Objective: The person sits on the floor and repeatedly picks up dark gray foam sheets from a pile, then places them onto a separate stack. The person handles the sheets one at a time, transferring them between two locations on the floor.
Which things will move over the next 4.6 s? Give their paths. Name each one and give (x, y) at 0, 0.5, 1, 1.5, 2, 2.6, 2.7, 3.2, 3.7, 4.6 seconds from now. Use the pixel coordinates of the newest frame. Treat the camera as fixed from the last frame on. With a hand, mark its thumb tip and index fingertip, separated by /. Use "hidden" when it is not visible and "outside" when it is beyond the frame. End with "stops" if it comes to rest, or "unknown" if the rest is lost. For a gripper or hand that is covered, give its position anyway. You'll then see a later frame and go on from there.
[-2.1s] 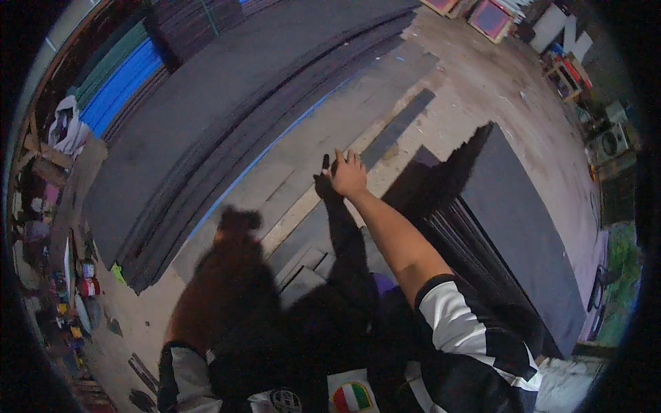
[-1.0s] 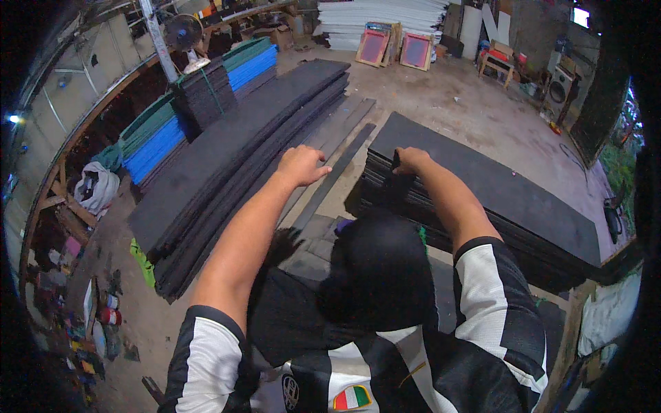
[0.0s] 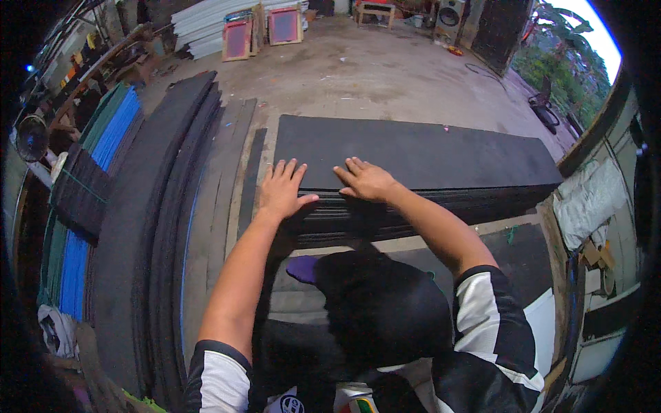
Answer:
dark gray foam sheet: (436, 158) (435, 155) (409, 169) (341, 179) (251, 211) (195, 251) (198, 251) (215, 243) (218, 243) (210, 233)
left hand: (317, 197)/(305, 164) (320, 192)/(308, 163) (283, 195)/(289, 171) (219, 270)/(212, 242) (209, 330)/(196, 306) (236, 357)/(214, 344) (241, 351)/(220, 339) (251, 332)/(231, 319) (246, 315)/(228, 307) (245, 307)/(224, 302)
right hand: (344, 192)/(339, 167) (364, 189)/(351, 168) (359, 194)/(339, 175) (422, 182)/(405, 165) (327, 172)/(298, 161) (225, 205)/(209, 211) (228, 208)/(212, 211) (254, 216)/(238, 208) (259, 228)/(243, 213) (244, 233)/(237, 210)

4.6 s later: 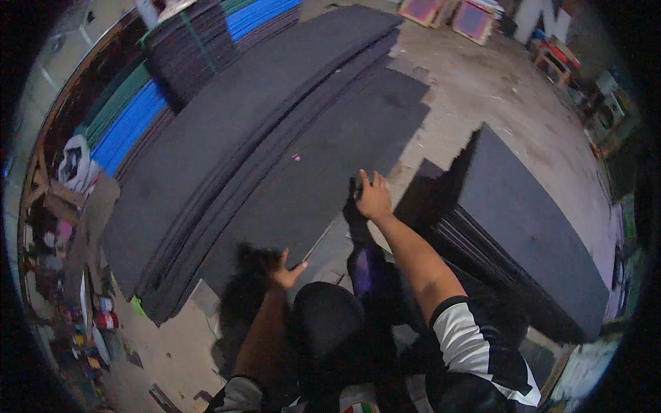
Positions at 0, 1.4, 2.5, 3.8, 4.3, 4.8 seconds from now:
dark gray foam sheet: (527, 222) (551, 256) (452, 227) (310, 195) (325, 190) (322, 190)
left hand: (308, 264)/(289, 245) (480, 234)/(499, 216) (323, 277)/(352, 251) (279, 293)/(269, 274) (301, 283)/(291, 260) (298, 284)/(283, 267)
right hand: (359, 197)/(367, 170) (494, 247)/(503, 227) (528, 276)/(529, 258) (381, 168)/(371, 147) (357, 193)/(367, 180) (351, 201)/(369, 183)

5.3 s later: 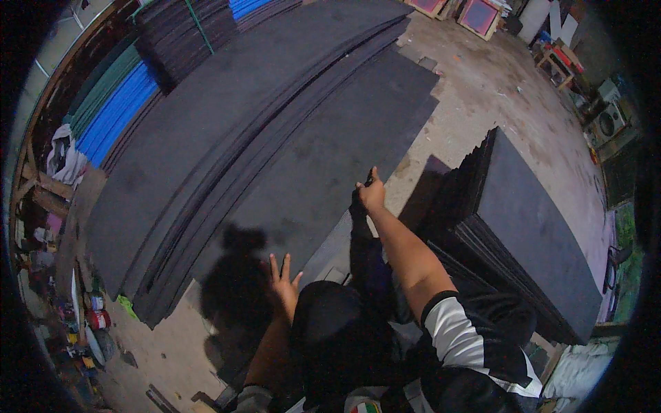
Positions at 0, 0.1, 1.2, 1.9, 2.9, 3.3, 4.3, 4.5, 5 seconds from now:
dark gray foam sheet: (322, 176) (323, 176) (346, 183) (346, 183) (346, 183) (346, 183) hidden hidden hidden
dark gray foam sheet: (537, 225) (537, 225) (537, 225) (535, 240) (499, 234) (461, 221) (315, 207) (303, 194) (309, 187)
left hand: (302, 273)/(288, 256) (302, 274)/(287, 256) (443, 239)/(446, 203) (486, 230)/(508, 213) (418, 264)/(459, 244) (317, 289)/(352, 265) (253, 345)/(236, 329) (270, 308)/(255, 289) (290, 294)/(275, 274)
right hand: (357, 183)/(375, 166) (357, 183)/(375, 166) (457, 217)/(476, 189) (492, 236)/(503, 215) (530, 307)/(538, 292) (534, 277)/(538, 262) (412, 173)/(393, 160) (399, 150)/(385, 133) (356, 209)/(338, 188)

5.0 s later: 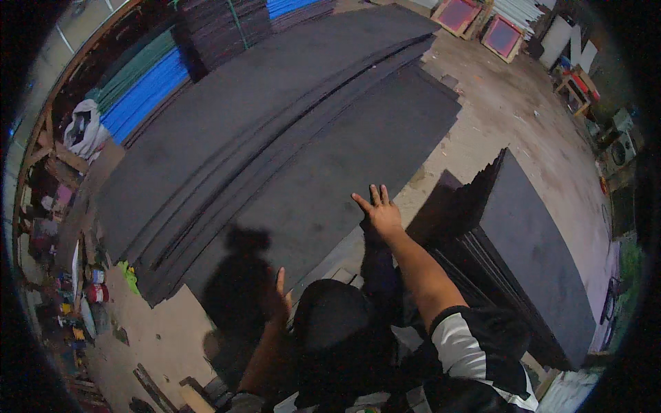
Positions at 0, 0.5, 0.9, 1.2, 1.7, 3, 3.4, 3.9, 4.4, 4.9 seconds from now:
dark gray foam sheet: (328, 188) (338, 178) (336, 181) (337, 180) (342, 191) (342, 191) (342, 191) (342, 191) (342, 191) hidden
dark gray foam sheet: (540, 248) (540, 248) (540, 248) (540, 248) (540, 248) (532, 272) (518, 266) (491, 247) (381, 235) (332, 193)
left hand: (295, 290)/(285, 268) (305, 276)/(296, 256) (306, 276)/(297, 255) (306, 276)/(296, 257) (325, 248)/(311, 227) (484, 260)/(506, 250) (442, 266)/(477, 247) (376, 280)/(421, 258) (282, 330)/(283, 301) (285, 294)/(280, 267)
right hand: (371, 215)/(357, 192) (385, 190)/(371, 172) (375, 200)/(381, 177) (365, 200)/(379, 180) (366, 205)/(381, 176) (510, 297)/(525, 281) (524, 329)/(539, 312) (530, 294)/(536, 278) (466, 233)/(457, 216) (406, 176)/(392, 161)

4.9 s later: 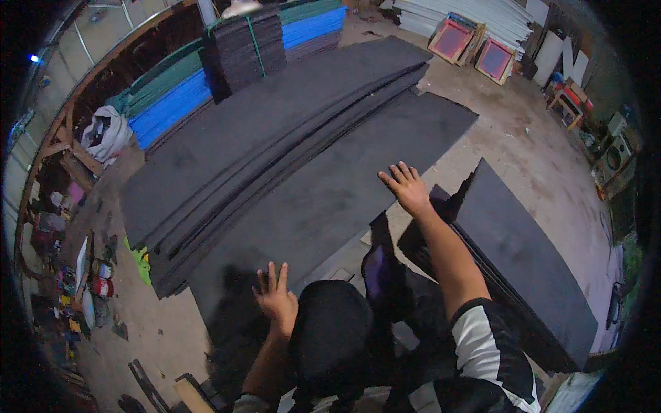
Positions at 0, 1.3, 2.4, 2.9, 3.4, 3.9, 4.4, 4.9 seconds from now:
dark gray foam sheet: (330, 201) (328, 200) (317, 217) (314, 215) (350, 198) stops
dark gray foam sheet: (535, 253) (535, 253) (535, 253) (535, 253) (535, 253) (535, 253) (503, 259) (461, 226)
left hand: (288, 292)/(285, 265) (322, 267)/(311, 246) (239, 284)/(231, 288) (258, 277)/(237, 269) (392, 239)/(382, 210) (478, 262)/(490, 238) (429, 240)/(450, 225) (409, 259)/(437, 241)
right hand: (395, 187)/(382, 174) (381, 207)/(367, 194) (357, 213)/(369, 193) (351, 230)/(352, 214) (414, 231)/(426, 203) (483, 257)/(493, 240) (509, 305)/(521, 287) (504, 285)/(506, 270)

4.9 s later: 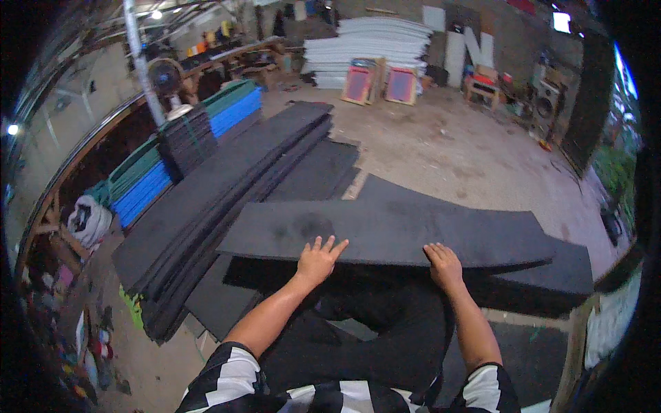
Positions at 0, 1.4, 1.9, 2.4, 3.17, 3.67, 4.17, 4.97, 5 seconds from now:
dark gray foam sheet: (390, 232) (274, 235) (270, 241) (273, 241) (260, 257) (271, 234) (270, 231) (263, 228) (263, 228)
left hand: (329, 262)/(343, 240) (266, 298)/(263, 277) (262, 324)/(249, 305) (266, 310)/(255, 292) (272, 310)/(265, 288) (270, 308)/(262, 292) (268, 310)/(260, 295) (281, 274)/(270, 261) (287, 269)/(277, 255)
right hand: (434, 259)/(427, 245) (302, 246)/(292, 235) (308, 242)/(301, 231) (316, 233)/(307, 223) (319, 239)/(308, 229) (313, 242)/(304, 230) (309, 243)/(301, 232) (308, 239)/(300, 226) (309, 240)/(302, 225)

